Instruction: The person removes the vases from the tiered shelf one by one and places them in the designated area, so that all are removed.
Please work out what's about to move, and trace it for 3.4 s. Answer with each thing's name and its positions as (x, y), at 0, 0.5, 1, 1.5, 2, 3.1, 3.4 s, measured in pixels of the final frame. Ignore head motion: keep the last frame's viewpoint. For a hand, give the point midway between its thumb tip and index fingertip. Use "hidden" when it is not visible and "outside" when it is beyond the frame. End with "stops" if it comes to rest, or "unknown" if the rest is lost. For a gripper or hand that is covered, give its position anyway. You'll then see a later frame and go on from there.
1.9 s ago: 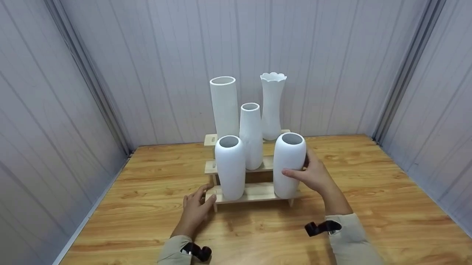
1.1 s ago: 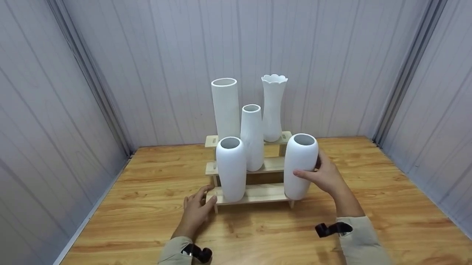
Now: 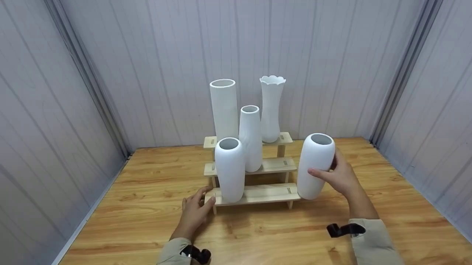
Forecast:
right hand: (315, 156) (320, 158) (321, 161) (319, 161) (319, 162) (314, 167) (312, 165)

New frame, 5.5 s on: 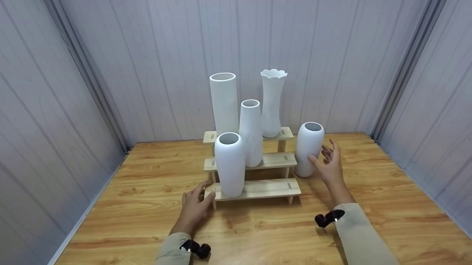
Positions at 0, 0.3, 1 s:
right hand: (318, 146) (322, 143) (309, 143)

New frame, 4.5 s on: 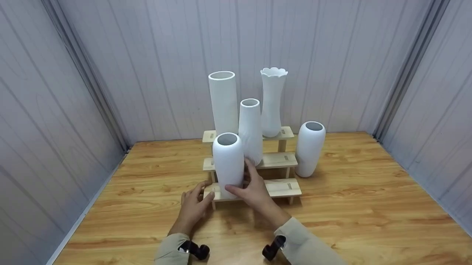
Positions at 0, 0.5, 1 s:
white rounded vase: (229, 166) (232, 169) (239, 170)

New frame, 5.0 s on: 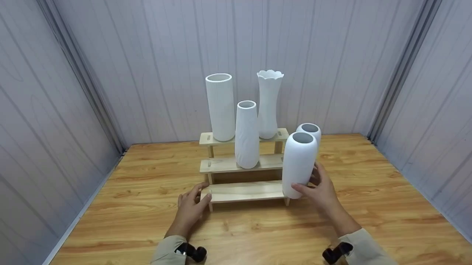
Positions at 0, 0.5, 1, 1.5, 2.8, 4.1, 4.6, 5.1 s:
white rounded vase: (299, 166) (307, 164) (315, 164) (321, 164) (329, 168) (335, 160) (333, 153) (330, 150)
right hand: (299, 170) (308, 169) (316, 168) (323, 167) (332, 171) (337, 165) (334, 159) (331, 155)

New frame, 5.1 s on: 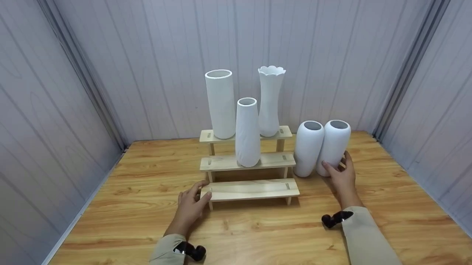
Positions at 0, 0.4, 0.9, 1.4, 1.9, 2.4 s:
right hand: (334, 154) (333, 152) (333, 153) (334, 152) (337, 134) (305, 130)

